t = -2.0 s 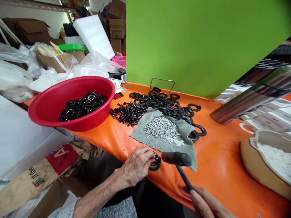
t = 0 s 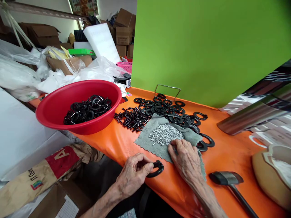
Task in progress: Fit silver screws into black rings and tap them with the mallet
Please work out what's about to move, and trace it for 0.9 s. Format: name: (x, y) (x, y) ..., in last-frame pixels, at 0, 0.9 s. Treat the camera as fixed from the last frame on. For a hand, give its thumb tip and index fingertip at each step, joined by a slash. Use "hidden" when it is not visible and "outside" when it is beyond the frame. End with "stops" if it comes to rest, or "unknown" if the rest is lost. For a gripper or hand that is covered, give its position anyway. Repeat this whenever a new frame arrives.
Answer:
right hand: (170, 145)/(170, 147) (163, 168)/(165, 177)

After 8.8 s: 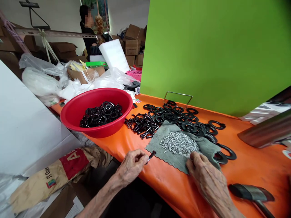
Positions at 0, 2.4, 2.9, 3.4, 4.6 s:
black buckle pin: (151, 156) hidden hidden (183, 181) (170, 174)
left hand: (150, 155)/(148, 163) (164, 160)/(162, 169) (177, 194)/(174, 169) (181, 190)/(179, 176) (166, 172)/(173, 180)

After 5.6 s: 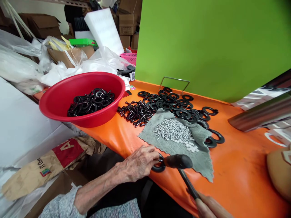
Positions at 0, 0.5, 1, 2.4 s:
black plastic ring: (158, 163) (160, 161) (160, 162) (152, 160)
black buckle pin: (161, 160) (162, 159) (161, 159) (151, 155)
left hand: (157, 158)/(158, 167) (157, 160)/(159, 164) (156, 159)/(159, 164) (148, 156)/(148, 160)

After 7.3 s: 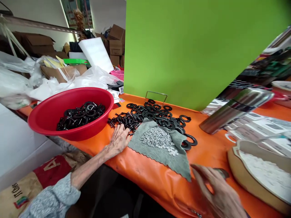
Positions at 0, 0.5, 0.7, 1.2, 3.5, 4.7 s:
black buckle pin: hidden hidden (128, 136) (134, 162) (166, 176) (150, 165)
left hand: (129, 135)/(130, 135) (129, 135)/(131, 135) (126, 137)/(127, 137) (132, 153)/(133, 152) (162, 142)/(162, 145) (146, 164)/(150, 167)
right hand: (190, 170)/(185, 164) (169, 154)/(168, 156) (169, 156)/(168, 153) (152, 170)/(151, 168) (174, 174)/(171, 179) (154, 165)/(152, 166)

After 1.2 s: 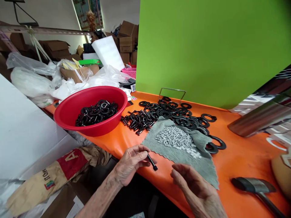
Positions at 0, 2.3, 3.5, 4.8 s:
black buckle pin: (152, 162) (188, 180) (168, 166) (167, 167)
left hand: (151, 152)/(151, 152) (183, 143)/(183, 146) (164, 165)/(169, 168) (163, 167)/(164, 174)
right hand: (172, 172)/(170, 170) (199, 179)/(194, 184) (174, 167)/(171, 167) unknown

